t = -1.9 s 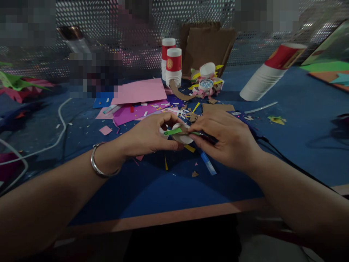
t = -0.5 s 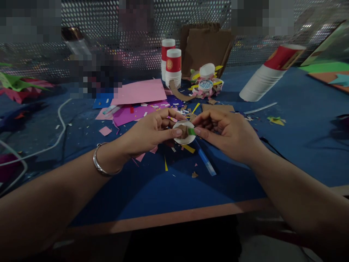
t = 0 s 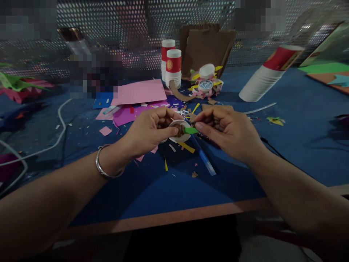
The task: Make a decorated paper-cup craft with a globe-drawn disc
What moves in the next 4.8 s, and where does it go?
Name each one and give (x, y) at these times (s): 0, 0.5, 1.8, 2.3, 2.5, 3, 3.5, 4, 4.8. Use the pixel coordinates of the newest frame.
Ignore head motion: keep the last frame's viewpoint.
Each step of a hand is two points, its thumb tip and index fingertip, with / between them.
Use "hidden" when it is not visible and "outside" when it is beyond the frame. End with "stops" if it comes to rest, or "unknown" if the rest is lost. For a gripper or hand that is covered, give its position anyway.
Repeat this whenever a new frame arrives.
white cup base with cardboard and green strap: (179, 131) (181, 128) (184, 128) (183, 126) (183, 125) (184, 130) (183, 131) (185, 137) (182, 127)
left hand: (184, 132)/(183, 122) (185, 130)/(183, 121) (190, 146)/(187, 115) (190, 142)/(188, 115) (190, 142)/(188, 114) (188, 144)/(192, 119) (187, 149)/(189, 126) (190, 154)/(193, 132) (186, 145)/(186, 118)
right hand: (195, 124)/(195, 125) (186, 133)/(189, 127) (188, 124)/(201, 129) (188, 124)/(201, 131) (189, 124)/(201, 129) (190, 135)/(189, 127) (194, 131)/(197, 130) (192, 136)/(191, 134) (191, 125)/(201, 127)

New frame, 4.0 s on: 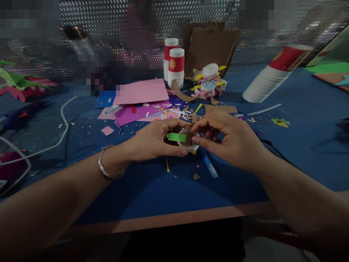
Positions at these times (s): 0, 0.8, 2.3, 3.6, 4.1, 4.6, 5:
white cup base with cardboard and green strap: (187, 138) (184, 128) (148, 106) (143, 107) (149, 113) (154, 117) (148, 112)
plain white paper-cup base: hidden hidden (162, 133) (162, 133) (166, 129) (163, 132) (163, 125)
left hand: (192, 156)/(195, 133) (188, 146)/(188, 119) (155, 120)/(146, 99) (151, 119)/(142, 98) (159, 124)/(149, 106) (166, 128)/(152, 109) (160, 120)/(145, 104)
right hand: (194, 138)/(193, 136) (193, 127)/(203, 129) (197, 128)/(197, 129) (176, 139)/(172, 138) (175, 135)/(172, 138) (172, 139)/(170, 143) (168, 139)/(172, 119)

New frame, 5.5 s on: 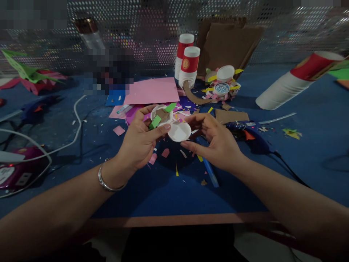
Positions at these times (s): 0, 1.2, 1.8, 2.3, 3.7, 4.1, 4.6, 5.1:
white cup base with cardboard and green strap: (161, 116) (170, 127) (175, 133) (175, 136) (175, 135) (175, 142) stops
plain white paper-cup base: (179, 131) (188, 135) (186, 135) (185, 143) stops
left hand: (174, 125)/(156, 108) (178, 139)/(171, 119) (180, 147)/(178, 126) (183, 149)/(180, 129) (182, 147)/(178, 128) (184, 154)/(184, 136) (185, 156)/(183, 140) unknown
right hand: (180, 145)/(186, 123) (190, 144)/(192, 128) (185, 137)/(187, 134) (184, 140)/(184, 128) (188, 150)/(184, 133) (186, 151)/(179, 134) stops

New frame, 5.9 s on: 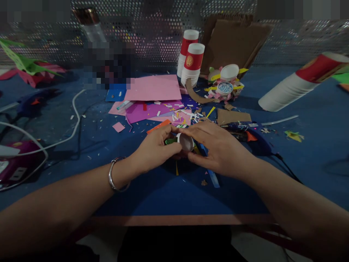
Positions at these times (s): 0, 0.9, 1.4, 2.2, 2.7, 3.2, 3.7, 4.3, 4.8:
white cup base with cardboard and green strap: (174, 141) (174, 137) (174, 140) (174, 141) (175, 139) (179, 138) (176, 142) (179, 132) (181, 141)
plain white paper-cup base: (185, 142) (185, 137) (182, 141) (183, 140) (184, 137) (181, 130) (182, 133) (181, 140) (187, 143)
left hand: (182, 150)/(186, 137) (182, 147)/(184, 135) (185, 150)/(185, 139) (184, 153)/(183, 136) (191, 147)/(184, 133) (186, 136)/(182, 127) (191, 140)/(185, 130) (191, 148)/(174, 135) (192, 161)/(179, 136)
right hand: (188, 150)/(179, 131) (189, 148)/(180, 137) (191, 149)/(185, 149) (192, 150)/(185, 151) (193, 148)/(187, 150) (198, 137)/(192, 125) (200, 135)/(193, 132) (194, 139)/(191, 135) (199, 140)/(191, 136)

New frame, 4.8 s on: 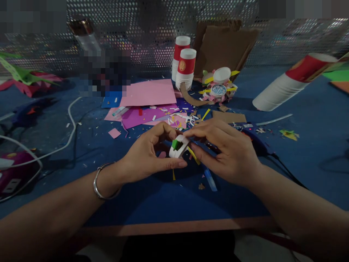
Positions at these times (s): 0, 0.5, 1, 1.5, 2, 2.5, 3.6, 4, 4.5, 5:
left hand: (187, 165)/(174, 141) (180, 154)/(183, 139) (183, 157)/(181, 142) (180, 155)/(181, 143) (183, 155)/(184, 146) (183, 151)/(183, 146) (190, 169)/(178, 142) (193, 174)/(179, 143) (190, 173)/(176, 142) (187, 162)/(177, 142)
right hand: (193, 144)/(184, 141) (178, 151)/(186, 140) (176, 156)/(188, 145) (176, 159)/(188, 145) (178, 162)/(191, 147) (184, 157)/(188, 149) (189, 146)/(181, 144) (190, 144)/(184, 147) (190, 142)/(184, 145) (192, 136)/(188, 139)

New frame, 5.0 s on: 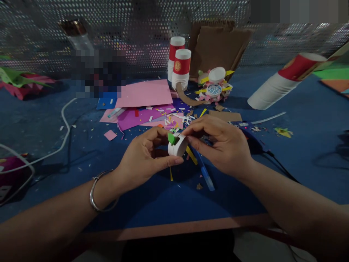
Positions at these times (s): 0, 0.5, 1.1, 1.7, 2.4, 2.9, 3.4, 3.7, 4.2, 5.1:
white cup base with cardboard and green strap: (173, 143) (173, 141) (169, 144) (171, 145) (172, 140) (181, 149) (180, 150) (180, 149) (175, 139) (173, 130)
plain white paper-cup base: (180, 147) (179, 147) (173, 151) (176, 152) (174, 146) (179, 159) (177, 160) (177, 158) (172, 141) (172, 127)
left hand: (184, 163)/(174, 143) (185, 157)/(181, 148) (186, 151)/(174, 153) (179, 146)/(168, 156) (184, 147)/(176, 147) (188, 163)/(181, 161) (191, 167)/(183, 164) (188, 165)/(184, 161) (177, 152)/(169, 130) (175, 136)/(162, 130)
right hand: (189, 136)/(184, 140) (190, 139)/(183, 143) (186, 145)/(175, 148) (187, 145)/(183, 151) (184, 145)/(182, 142) (179, 142)/(189, 146) (181, 143)/(193, 147) (179, 144)/(193, 148) stops

